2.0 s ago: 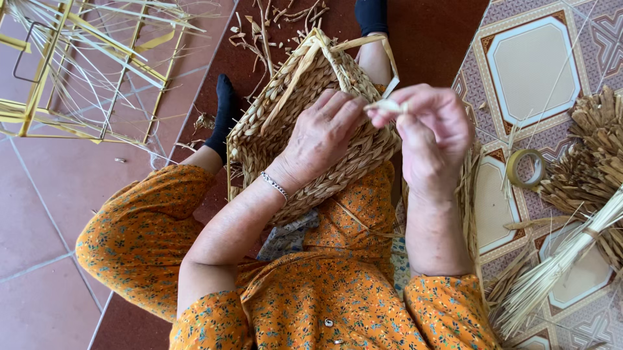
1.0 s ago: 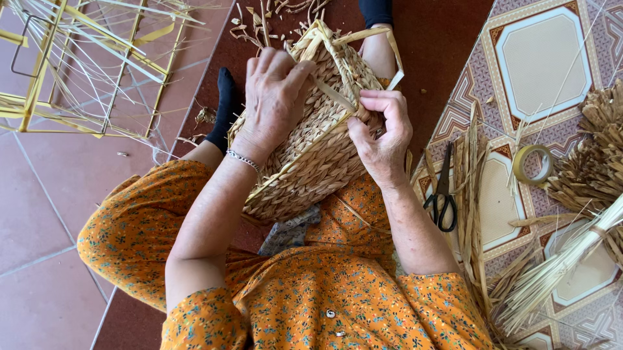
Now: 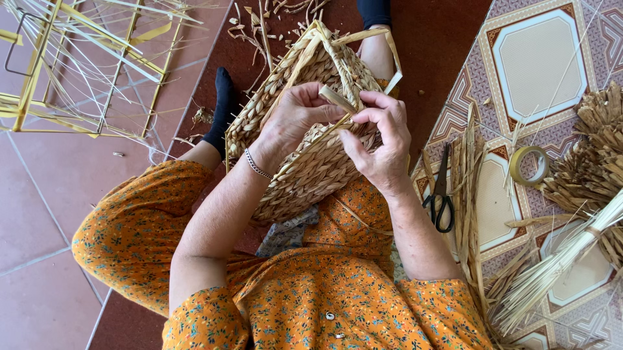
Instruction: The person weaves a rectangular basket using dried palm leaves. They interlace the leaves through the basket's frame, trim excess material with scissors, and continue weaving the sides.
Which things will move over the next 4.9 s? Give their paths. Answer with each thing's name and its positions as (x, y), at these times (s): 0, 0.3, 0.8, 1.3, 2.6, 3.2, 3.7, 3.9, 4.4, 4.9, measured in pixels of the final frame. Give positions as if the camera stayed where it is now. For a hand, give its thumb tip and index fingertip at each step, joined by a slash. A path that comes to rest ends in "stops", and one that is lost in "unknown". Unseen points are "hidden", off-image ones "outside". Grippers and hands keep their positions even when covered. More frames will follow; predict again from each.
short dried leaf strip: (337, 98) (351, 114) (356, 154) (317, 100) (334, 109) (348, 142) (342, 150) (338, 118) (327, 111) (328, 113)
left hand: (340, 110)/(338, 100) (339, 120)/(342, 99) (342, 125)/(336, 94) (309, 97)/(307, 79) (338, 109)/(340, 103) (333, 123)/(340, 105) (337, 145)/(347, 115) (326, 123)/(330, 113) (323, 109)/(329, 97) (325, 114)/(329, 103)
right hand: (344, 129)/(357, 119) (365, 131)/(376, 134) (353, 194)/(366, 192) (351, 125)/(367, 107) (344, 129)/(356, 119) (352, 170)/(359, 169) (337, 180)/(346, 174) (341, 157)/(352, 137) (336, 128)/(363, 103) (340, 129)/(367, 105)

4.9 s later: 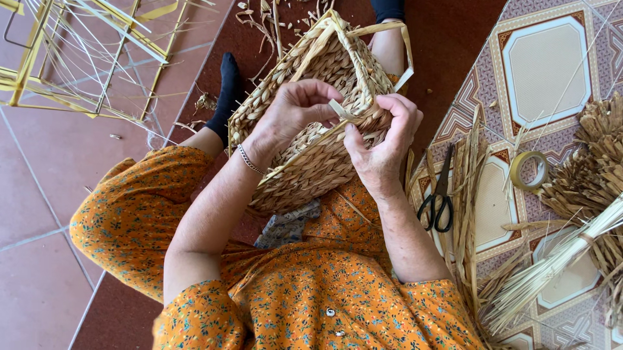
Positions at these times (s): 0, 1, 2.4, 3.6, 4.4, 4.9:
short dried leaf strip: (338, 109) (341, 111) (353, 140) (347, 130) stops
left hand: (334, 110)/(339, 99) (340, 120)/(353, 96) (345, 128)/(345, 114) (334, 123)/(343, 117) (338, 121)/(335, 115) (336, 110)/(330, 105)
right hand: (350, 126)/(380, 103) (346, 128)/(357, 123) (352, 156)/(363, 157) (357, 136)/(360, 139) (346, 137)/(357, 135) (341, 139)/(348, 142)

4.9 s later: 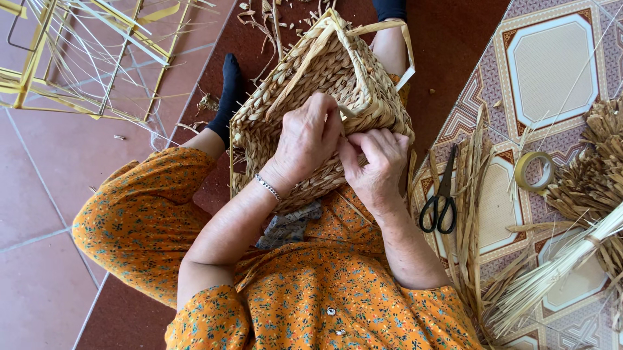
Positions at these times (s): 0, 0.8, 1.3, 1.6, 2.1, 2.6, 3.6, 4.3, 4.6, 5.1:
short dried leaf strip: (343, 132) (352, 139) (350, 143) (335, 118) (339, 120) (339, 117) (343, 139) (338, 128) (331, 127) (332, 127)
left hand: (336, 109)/(330, 105) (333, 121)/(347, 113) (334, 145)/(339, 113) (332, 109)/(334, 91) (329, 119)/(336, 109) (336, 117)/(338, 107) (331, 125)/(338, 118) (333, 125)/(330, 118) (332, 117)/(339, 109) (332, 128)/(334, 122)
right hand: (342, 139)/(348, 142) (358, 154)/(365, 161) (348, 160)/(356, 169) (350, 131)/(372, 115) (349, 125)/(383, 98) (350, 127)/(384, 99) (346, 144)/(355, 150) (338, 138)/(351, 134) (338, 135)/(374, 109) (337, 135)/(374, 109)

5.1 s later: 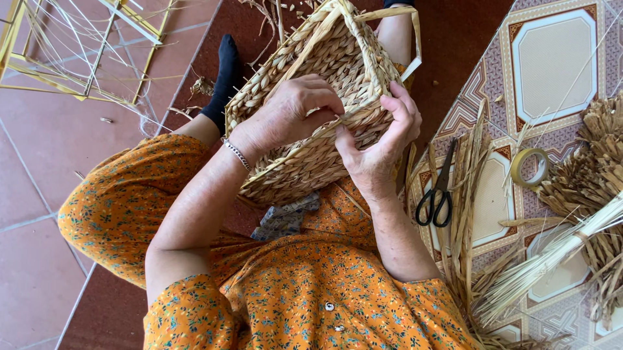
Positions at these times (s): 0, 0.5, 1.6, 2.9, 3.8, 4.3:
rectangular woven basket: (317, 105) (320, 103) (320, 103) (283, 130) (362, 138) (374, 144)
short dried leaf strip: (339, 117) (341, 115) (346, 128) hidden hidden hidden
long dried leaf strip: (415, 13) (415, 13) (415, 13) (415, 13) (482, 71) (358, 21)
left hand: (338, 117)/(341, 111) (332, 115)/(338, 107) (344, 127)/(339, 115) (313, 164)/(318, 144) (362, 114)/(369, 83) (353, 88)/(348, 85)
right hand: (343, 125)/(385, 99) (345, 124)/(385, 101) (356, 135)/(368, 131) (354, 190)/(356, 171) (561, 56)/(551, 55) (499, 128)/(494, 129)

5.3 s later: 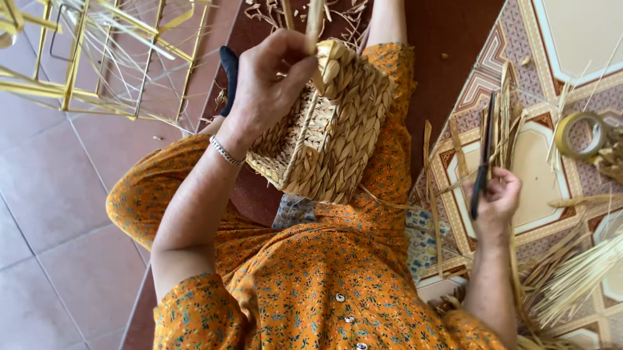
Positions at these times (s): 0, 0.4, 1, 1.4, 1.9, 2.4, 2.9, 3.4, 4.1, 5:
rectangular woven basket: (319, 124) (283, 134) (283, 137) (275, 125) (275, 125) (275, 125) (282, 118) (293, 103) (285, 82) (289, 90)
black-handled scissors: (483, 167) (370, 141) (358, 140) (358, 138) (454, 162) (424, 159) stops
long dried leaf strip: (314, 21) (357, 19) (382, 33) (363, 24) (299, 67) (388, 164) (390, 204) (393, 148) (372, 173) (349, 172)
left hand: (313, 58)/(310, 52) (330, 65)/(329, 58) (347, 85)/(342, 80) (342, 66)/(336, 61) (290, 95)/(298, 82) (342, 228)/(351, 208) (262, 164)/(258, 148) (294, 120)/(283, 126) (322, 109)/(314, 89) (328, 92)/(338, 88)
right hand: (466, 180)/(497, 169) (359, 181)/(385, 130) (345, 171)/(365, 116) (354, 160)/(368, 118) (447, 174)/(464, 163) (405, 104)/(386, 97) (411, 140)/(405, 144) (413, 78)/(405, 85) (363, 111)/(365, 106) (344, 95)/(355, 102)

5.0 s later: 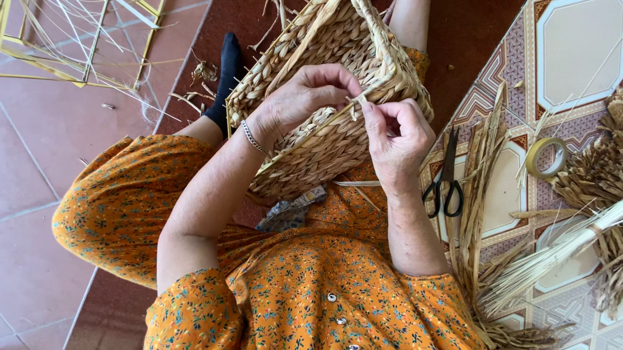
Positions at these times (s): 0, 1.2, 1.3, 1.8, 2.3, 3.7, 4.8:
rectangular woven basket: (326, 99) (329, 91) (331, 90) (297, 125) (292, 123) (305, 98) (319, 90)
long dried leaf strip: (362, 183) (370, 181) (372, 181) (371, 125) (377, 124) (256, 64) (247, 36)
left hand: (348, 97)/(359, 94) (342, 83)/(345, 82) (346, 90)/(351, 86) (339, 105)/(343, 84) (338, 97)/(333, 92) (293, 54)/(304, 64) (197, 9)/outside
right hand: (367, 103)/(376, 112) (370, 107)/(376, 112) (370, 112)/(377, 112) (379, 132)/(383, 124) (394, 143)/(399, 137) (345, 96)/(357, 65) (349, 103)/(364, 105)

